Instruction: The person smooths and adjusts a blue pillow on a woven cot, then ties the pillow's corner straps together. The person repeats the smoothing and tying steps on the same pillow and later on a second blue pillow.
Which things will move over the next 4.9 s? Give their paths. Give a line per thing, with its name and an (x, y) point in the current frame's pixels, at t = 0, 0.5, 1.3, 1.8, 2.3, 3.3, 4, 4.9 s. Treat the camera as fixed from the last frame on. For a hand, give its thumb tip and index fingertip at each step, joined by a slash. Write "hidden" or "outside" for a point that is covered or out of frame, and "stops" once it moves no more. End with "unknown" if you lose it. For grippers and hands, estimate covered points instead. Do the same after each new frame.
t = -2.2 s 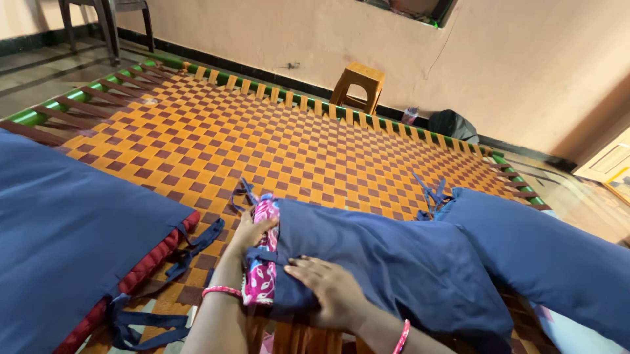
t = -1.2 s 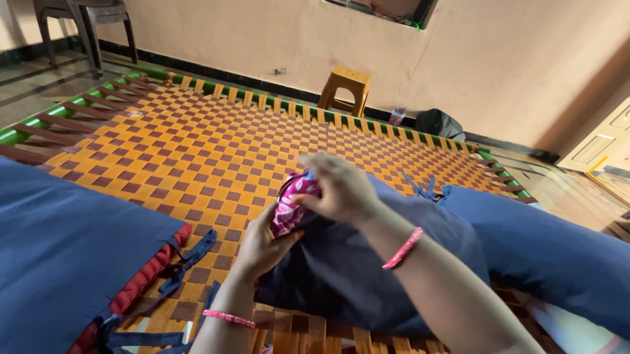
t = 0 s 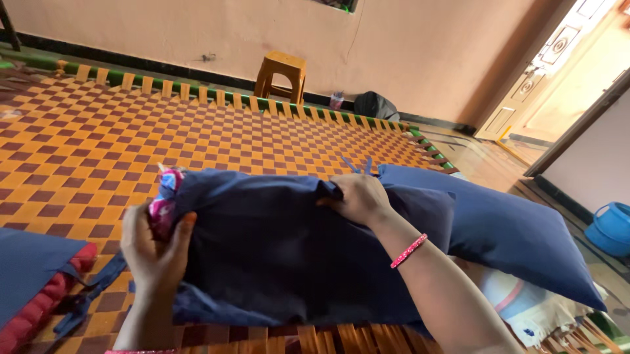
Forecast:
blue-covered pillow with pink patterned end: (300, 248) (280, 258) (278, 259) (269, 257) (265, 260) (258, 260) (265, 257) (285, 258)
left hand: (191, 218)/(162, 207) (248, 248)/(232, 222) (164, 258)/(142, 244) (280, 261)/(265, 231) (279, 263)/(265, 233) (280, 261)/(266, 231) (279, 263)/(265, 234) (224, 232)/(203, 215)
right hand: (320, 204)/(334, 191) (259, 266)/(261, 234) (370, 229)/(376, 219) (334, 245)/(341, 223) (324, 254)/(334, 228) (341, 227)/(350, 211) (305, 287)/(305, 250) (374, 241)/(385, 222)

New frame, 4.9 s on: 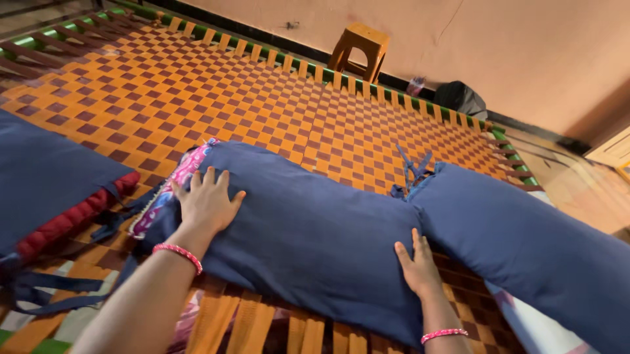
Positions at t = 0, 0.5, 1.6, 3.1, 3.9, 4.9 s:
blue-covered pillow with pink patterned end: (295, 234) (294, 237) (292, 219) (298, 215) (316, 223) (311, 226)
left hand: (241, 192)/(226, 170) (231, 158)/(234, 136) (323, 257)/(332, 239) (308, 245)/(320, 228) (291, 266)/(311, 224) (230, 235)/(245, 211)
right hand: (397, 244)/(417, 228) (399, 243)/(418, 226) (342, 295)/(341, 240) (376, 255)/(357, 228) (336, 277)/(325, 242) (306, 283)/(306, 231)

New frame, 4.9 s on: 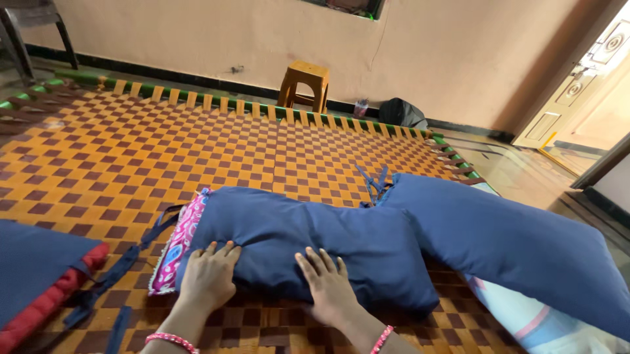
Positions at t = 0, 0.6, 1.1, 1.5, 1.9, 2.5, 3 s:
blue-covered pillow with pink patterned end: (300, 248) (302, 251) (302, 252) (310, 264) (298, 266) (269, 263) (268, 268)
left hand: (225, 271)/(236, 245) (220, 239)/(187, 223) (198, 240)/(187, 242) (193, 230)/(181, 234) (189, 220)/(177, 231) (180, 222)/(176, 206) (134, 220)/(103, 201)
right hand: (306, 302)/(297, 252) (271, 293)/(251, 262) (237, 299)/(216, 283) (201, 261)/(205, 236) (202, 194)/(221, 183) (320, 197)/(321, 198) (404, 159)/(414, 127)

